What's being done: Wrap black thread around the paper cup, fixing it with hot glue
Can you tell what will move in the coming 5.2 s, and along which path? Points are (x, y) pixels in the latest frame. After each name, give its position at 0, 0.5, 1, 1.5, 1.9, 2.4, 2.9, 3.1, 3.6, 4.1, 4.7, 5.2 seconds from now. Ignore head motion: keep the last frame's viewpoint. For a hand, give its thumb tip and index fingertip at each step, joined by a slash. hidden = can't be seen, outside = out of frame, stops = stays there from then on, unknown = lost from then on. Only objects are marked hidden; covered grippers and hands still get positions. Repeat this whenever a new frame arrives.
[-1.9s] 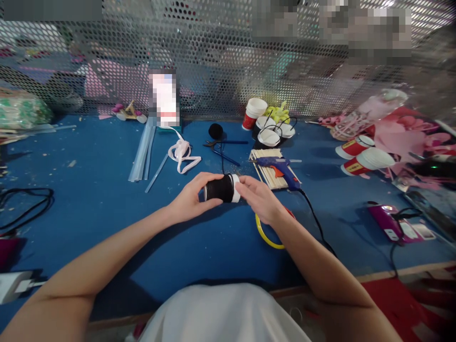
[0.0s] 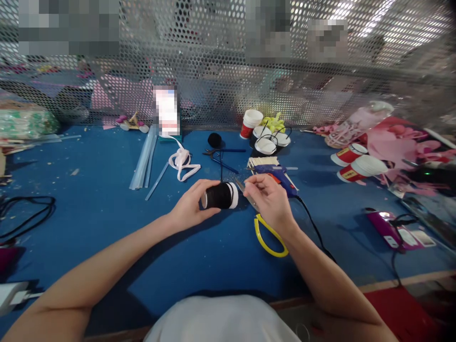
paper cup wrapped in black thread: (222, 196) (222, 201) (226, 208) (222, 199) (219, 193) stops
blue hot glue gun: (278, 175) (278, 175) (278, 175) (278, 175) (273, 172) (283, 172) (260, 192) (260, 192) (259, 191) (260, 193) stops
left hand: (218, 209)/(221, 184) (218, 215)/(225, 188) (221, 221)/(229, 195) (218, 211)/(222, 186) (217, 205)/(217, 180) (213, 204)/(219, 183) stops
right hand: (249, 184)/(247, 185) (235, 189)/(231, 189) (224, 185)/(215, 182) (283, 155)/(275, 157) (279, 182)/(280, 179) (271, 186)/(273, 189) (248, 200)/(251, 195) (248, 200)/(252, 199) (249, 199)/(252, 196) (250, 201)/(253, 198) (251, 205)/(254, 201) (250, 206)/(255, 206)

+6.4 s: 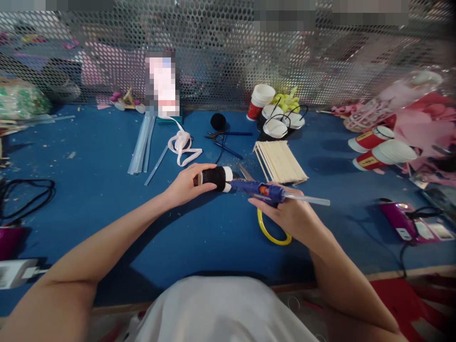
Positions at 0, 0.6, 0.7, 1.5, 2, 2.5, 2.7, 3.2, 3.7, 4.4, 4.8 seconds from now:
paper cup wrapped in black thread: (216, 179) (216, 180) (216, 180) (218, 183) (218, 183) (218, 182) (218, 182) (217, 179) (220, 179) (225, 189) (222, 188)
blue hot glue gun: (262, 191) (264, 188) (264, 188) (261, 177) (260, 176) (266, 182) (274, 175) (282, 154) (286, 161) stops
left hand: (214, 186)/(216, 167) (215, 190)/(218, 169) (215, 190)/(219, 170) (217, 194)/(221, 172) (218, 194)/(221, 173) (216, 193)/(221, 172) (217, 192)/(220, 171) (216, 188)/(219, 167) (217, 192)/(217, 159) (222, 201)/(221, 167) (222, 200)/(219, 167)
right hand: (253, 199)/(254, 196) (252, 197)/(263, 201) (253, 195)/(261, 199) (250, 185)/(255, 180) (249, 185)/(253, 181) (254, 192)/(259, 186) (259, 187)/(262, 184) (281, 160)/(290, 162) (257, 165)/(258, 162) (238, 171)/(231, 170) (233, 184)/(236, 180)

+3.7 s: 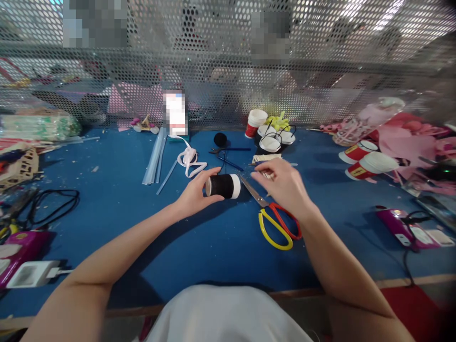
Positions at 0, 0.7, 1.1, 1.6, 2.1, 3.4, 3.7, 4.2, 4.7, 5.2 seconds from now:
paper cup wrapped in black thread: (224, 186) (228, 195) (226, 194) (229, 195) (231, 200) (234, 199) (234, 198) (227, 188) (227, 188) (223, 190)
left hand: (222, 198)/(221, 169) (226, 206)/(225, 176) (226, 205)/(223, 176) (227, 207)/(226, 178) (228, 207)/(230, 189) (228, 215)/(234, 189) (228, 212)/(232, 187) (225, 202)/(226, 179) stops
right hand: (255, 173)/(256, 171) (239, 178)/(233, 177) (235, 190)/(238, 186) (239, 181)/(241, 183) (246, 174)/(243, 170) (240, 181)/(235, 180) (240, 174)/(237, 163) (240, 188)/(238, 191) stops

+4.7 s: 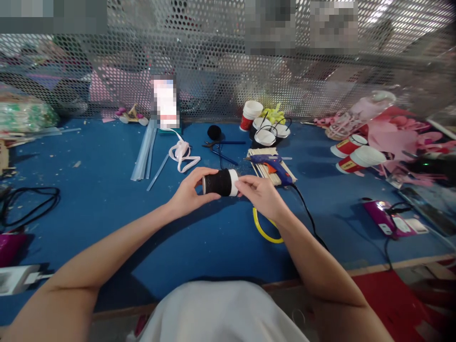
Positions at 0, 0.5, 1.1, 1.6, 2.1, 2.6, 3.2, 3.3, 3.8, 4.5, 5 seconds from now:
paper cup wrapped in black thread: (221, 183) (217, 186) (224, 201) (220, 192) (218, 192) (215, 188) (214, 186) (213, 186) (213, 186) (213, 186) (215, 190)
blue hot glue gun: (274, 165) (274, 165) (274, 165) (274, 165) (269, 162) (271, 170) (258, 186) stops
left hand: (219, 196)/(218, 173) (219, 195)/(219, 173) (223, 215)/(229, 184) (221, 205)/(224, 180) (218, 203)/(221, 180) (214, 200)/(219, 177) (213, 196)/(217, 175) (213, 196)/(217, 175) (213, 195)/(215, 174) (213, 195)/(215, 174) (213, 200)/(218, 179)
right hand: (235, 184)/(232, 188) (235, 186)/(232, 186) (222, 164)/(210, 178) (274, 154)/(271, 157) (275, 172)/(278, 164) (263, 183)/(261, 185) (250, 197)/(261, 203) (250, 198)/(260, 203) (252, 200)/(255, 198) (253, 201)/(253, 197) (253, 198)/(258, 194)

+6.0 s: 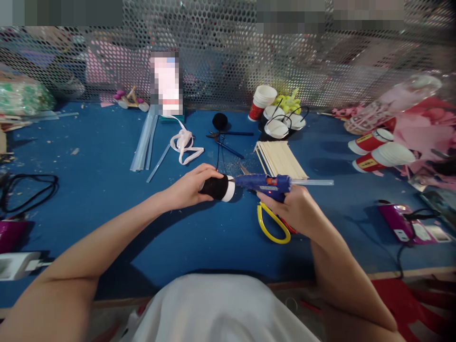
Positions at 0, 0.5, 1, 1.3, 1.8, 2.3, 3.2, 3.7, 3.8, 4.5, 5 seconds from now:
paper cup wrapped in black thread: (218, 187) (218, 187) (218, 187) (217, 184) (216, 182) (217, 183) (217, 178) (223, 172) (224, 176) (223, 182) (222, 181)
blue hot glue gun: (267, 184) (265, 180) (264, 179) (266, 185) (264, 191) (266, 185) (292, 146) (298, 158) (300, 161) stops
left hand: (212, 198)/(223, 178) (213, 198)/(224, 178) (213, 198)/(223, 177) (214, 196)/(222, 174) (215, 193)/(219, 170) (215, 195)/(220, 172) (216, 189)/(220, 165) (220, 185)/(228, 147) (221, 191)/(230, 145) (219, 198)/(225, 150) (219, 197)/(227, 152)
right hand: (261, 193)/(264, 195) (260, 190)/(258, 188) (261, 189)/(258, 187) (262, 196)/(262, 194) (258, 201)/(268, 207) (259, 196)/(265, 196) (285, 154)/(291, 164) (256, 150)/(250, 160) (240, 150)/(229, 168) (230, 163)/(227, 166) (224, 174)/(229, 168)

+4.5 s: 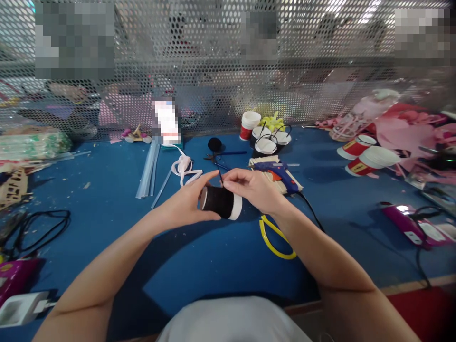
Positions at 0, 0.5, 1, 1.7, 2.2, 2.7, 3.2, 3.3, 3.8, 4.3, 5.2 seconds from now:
left hand: (220, 216)/(220, 172) (220, 215)/(223, 173) (220, 215)/(222, 174) (223, 210)/(224, 184) (223, 212)/(225, 189) (224, 216)/(227, 186) (226, 218)/(227, 185) (226, 218)/(228, 184) (226, 216)/(228, 183) (225, 216)/(227, 184) (226, 214)/(225, 179)
right hand: (225, 183)/(223, 186) (222, 193)/(226, 187) (225, 194)/(229, 194) (233, 179)/(229, 175) (233, 177)/(232, 174) (232, 180)/(230, 179) (232, 180)/(231, 179) (233, 179)/(231, 179) (234, 178)/(232, 178) (234, 178)/(232, 179) (236, 200)/(236, 206)

